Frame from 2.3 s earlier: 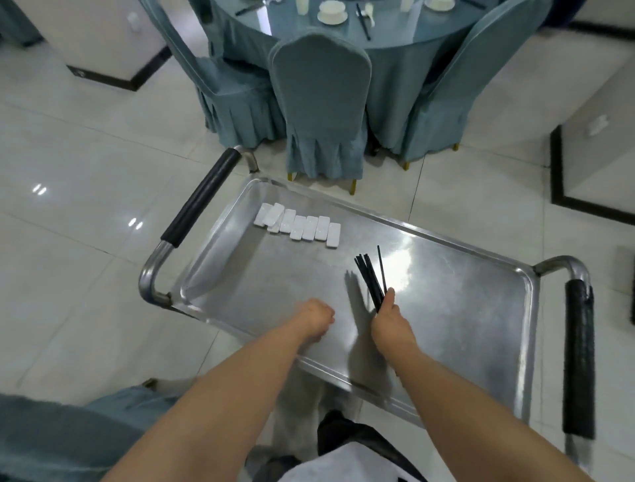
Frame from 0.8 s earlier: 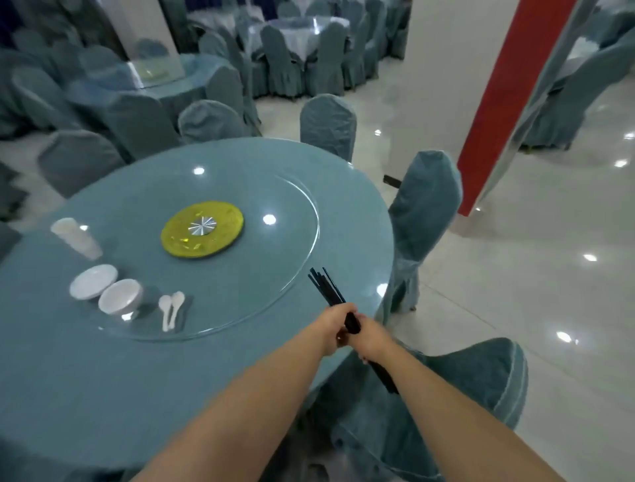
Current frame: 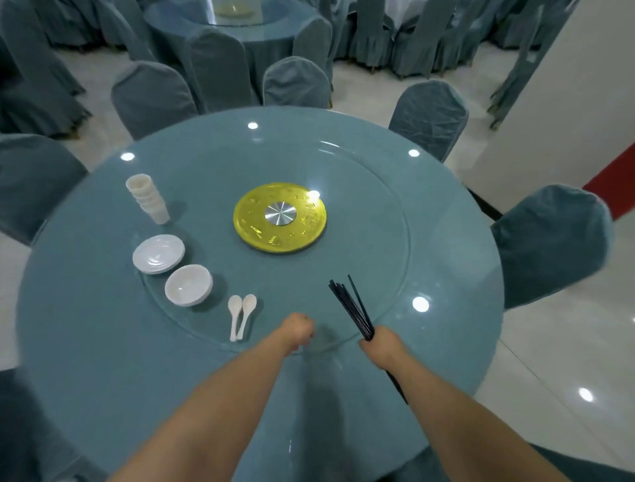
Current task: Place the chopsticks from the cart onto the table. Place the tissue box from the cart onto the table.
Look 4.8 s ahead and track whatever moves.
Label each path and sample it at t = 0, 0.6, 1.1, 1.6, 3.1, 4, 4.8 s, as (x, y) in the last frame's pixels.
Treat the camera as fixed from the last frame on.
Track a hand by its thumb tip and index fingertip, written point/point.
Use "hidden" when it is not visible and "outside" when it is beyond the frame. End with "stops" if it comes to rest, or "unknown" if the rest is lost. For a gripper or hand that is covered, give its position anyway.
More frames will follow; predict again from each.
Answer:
bundle of black chopsticks: (367, 332) (314, 293) (299, 279) (301, 281) (348, 356) hidden hidden
left hand: (311, 323)/(315, 327) (277, 313)/(276, 325) (279, 307)/(287, 311) (287, 306)/(294, 312) (532, 478)/(530, 468) outside unknown
right hand: (363, 343)/(368, 348) (323, 313)/(328, 314) (312, 306)/(318, 296) (305, 313)/(320, 288) outside unknown

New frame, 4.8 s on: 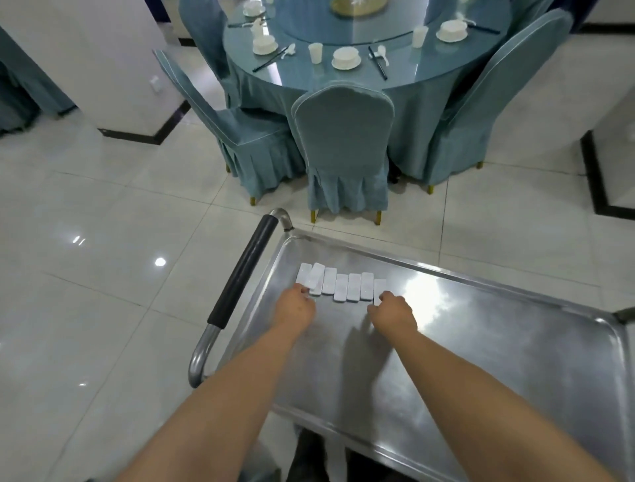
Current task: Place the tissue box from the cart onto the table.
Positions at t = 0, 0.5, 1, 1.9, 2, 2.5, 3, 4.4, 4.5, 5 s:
bunch of small white rectangular blocks: (317, 279) (321, 273) (315, 273) (314, 287) (314, 288) (308, 288) (285, 287) outside outside hidden
bunch of small white rectangular blocks: (360, 287) (357, 283) (354, 284) (347, 288) (345, 288) (347, 289) (311, 265) outside outside hidden
left hand: (305, 300)/(306, 294) (334, 277)/(319, 260) (323, 281)/(318, 264) (328, 290)/(320, 281) (326, 297)/(320, 282) (313, 300)/(314, 283) (292, 296)/(284, 283) unknown
right hand: (374, 307)/(381, 301) (345, 287)/(375, 271) (339, 284)/(363, 274) (332, 289)/(355, 277) (338, 290)/(355, 281) (346, 302)/(354, 294) (316, 284)/(315, 272) outside outside unknown

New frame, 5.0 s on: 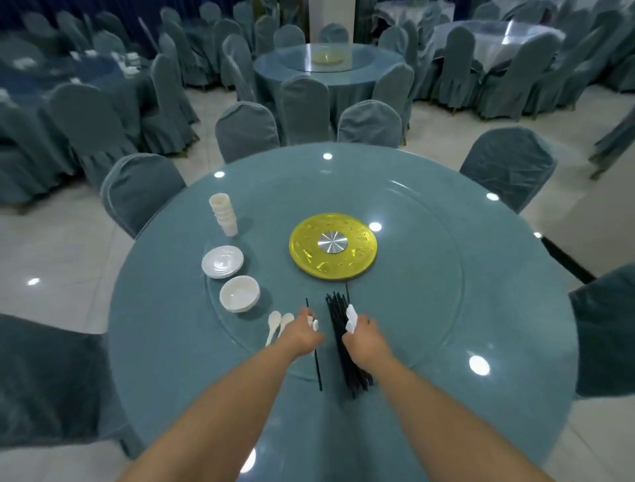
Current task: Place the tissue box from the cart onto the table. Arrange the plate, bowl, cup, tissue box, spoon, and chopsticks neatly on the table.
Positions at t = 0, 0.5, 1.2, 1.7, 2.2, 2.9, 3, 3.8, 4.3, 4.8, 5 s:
bunch of small white rectangular blocks: (313, 323) (272, 262) (268, 240) (264, 240) (296, 277) stops
bunch of small white rectangular blocks: (351, 318) (317, 292) (296, 278) (292, 275) (345, 291) stops
small white plate: (222, 261) (222, 261) (222, 261) (222, 261) (222, 261) (222, 261) (222, 261) (222, 261) (222, 261) (222, 261) (275, 336)
left hand: (323, 333)/(313, 319) (291, 290)/(285, 281) (280, 272)/(280, 263) (278, 268)/(279, 256) (273, 279)/(277, 279) (262, 368)/(264, 350) (265, 373)/(271, 356) (307, 391)/(320, 375) (293, 396)/(305, 378) (258, 346)/(258, 349) (247, 331)/(244, 332)
right hand: (351, 334)/(360, 326) (307, 294)/(319, 292) (285, 273)/(296, 273) (281, 273)/(291, 268) (297, 298)/(296, 304) (305, 378)/(300, 358) (311, 380)/(307, 361) (377, 392)/(372, 362) (370, 395)/(372, 368) (326, 375)/(329, 380) (305, 359)/(306, 365)

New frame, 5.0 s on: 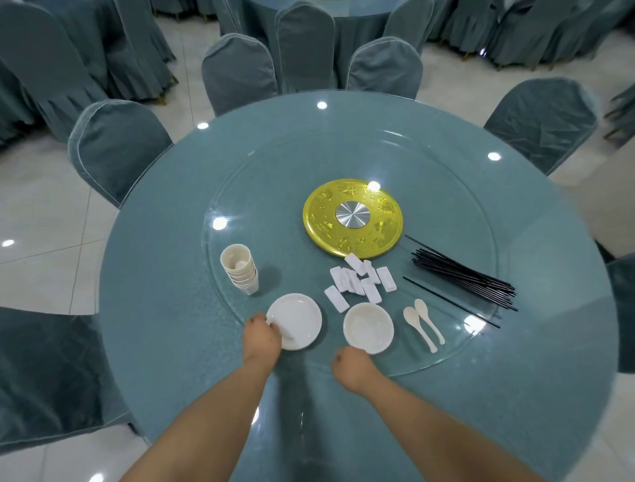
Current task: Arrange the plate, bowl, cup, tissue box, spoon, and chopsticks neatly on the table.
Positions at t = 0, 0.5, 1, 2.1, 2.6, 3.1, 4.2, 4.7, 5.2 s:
small white plate: (294, 321) (310, 330) (320, 331) (472, 396) (493, 425) stops
small white bowl: (368, 328) (368, 328) (368, 328) (368, 328) (368, 328) (368, 328) (442, 313) (464, 331) (518, 376)
left hand: (269, 325)/(265, 325) (274, 324)/(280, 328) (288, 323)/(288, 330) (440, 374)/(440, 383) (460, 405)/(457, 408) (448, 366)/(444, 369) (386, 319)/(387, 322) (410, 323)/(409, 324) (463, 361)/(461, 369)
right hand: (340, 359)/(344, 369) (327, 337)/(331, 331) (339, 333)/(343, 332) (518, 429)/(509, 424) (527, 460)/(516, 455) (513, 408)/(503, 413) (438, 339)/(437, 346) (459, 338)/(452, 338) (520, 397)/(510, 394)

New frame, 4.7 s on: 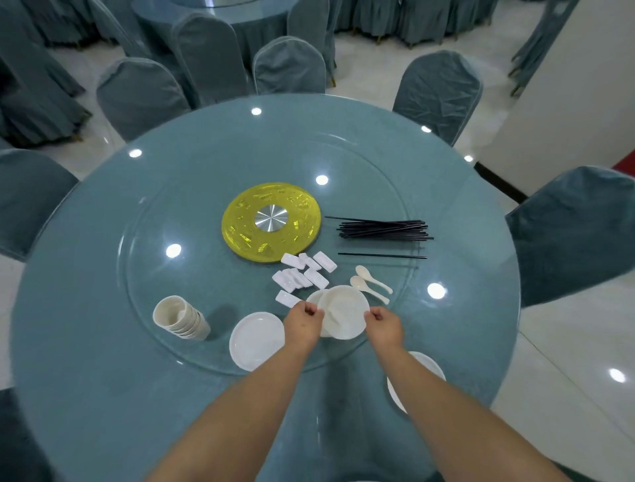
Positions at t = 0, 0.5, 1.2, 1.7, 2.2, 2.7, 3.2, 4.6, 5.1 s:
small white bowl: (343, 312) (403, 337) (419, 382) stops
white paper cup: (170, 311) (170, 311) (170, 311) (170, 311) (170, 311) (178, 309) (178, 308) (335, 366) (351, 392)
left hand: (321, 312)/(319, 314) (374, 336)/(374, 343) (384, 378)/(389, 383) (378, 371)/(384, 377) (279, 306)/(284, 311) (181, 322)/(163, 294) (182, 318)/(168, 298) (327, 370)/(332, 358) (340, 405)/(343, 404)
right hand: (368, 315)/(363, 316) (431, 354)/(422, 354) (444, 399)/(438, 398) (453, 390)/(446, 393) (322, 308)/(319, 314) (232, 301)/(228, 313) (256, 302)/(252, 313) (354, 367)/(347, 369) (371, 390)/(363, 395)

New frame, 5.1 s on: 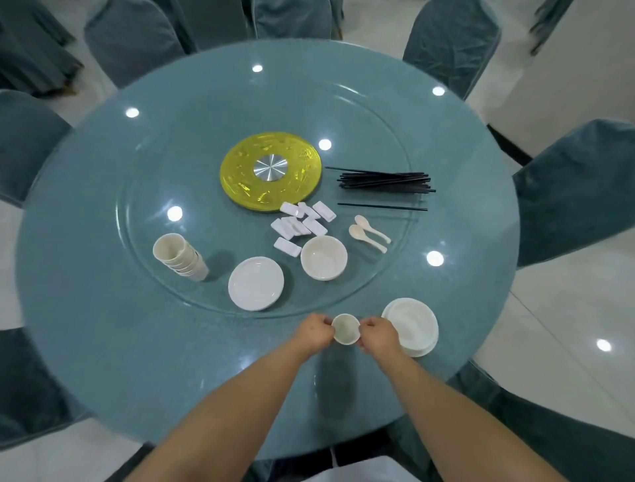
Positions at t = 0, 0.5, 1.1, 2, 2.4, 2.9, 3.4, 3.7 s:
left hand: (334, 338)/(337, 339) (320, 329)/(326, 330) (296, 320)/(301, 296) (255, 324)/(261, 300) (233, 317)/(241, 307) (219, 244)/(221, 245) (226, 247)/(240, 238) (224, 244)/(233, 233)
right hand: (364, 327)/(357, 332) (359, 333)/(353, 339) (366, 310)/(361, 311) (323, 282)/(318, 290) (305, 273)/(300, 276) (301, 253)/(299, 262) (300, 238)/(295, 246) (299, 237)/(295, 243)

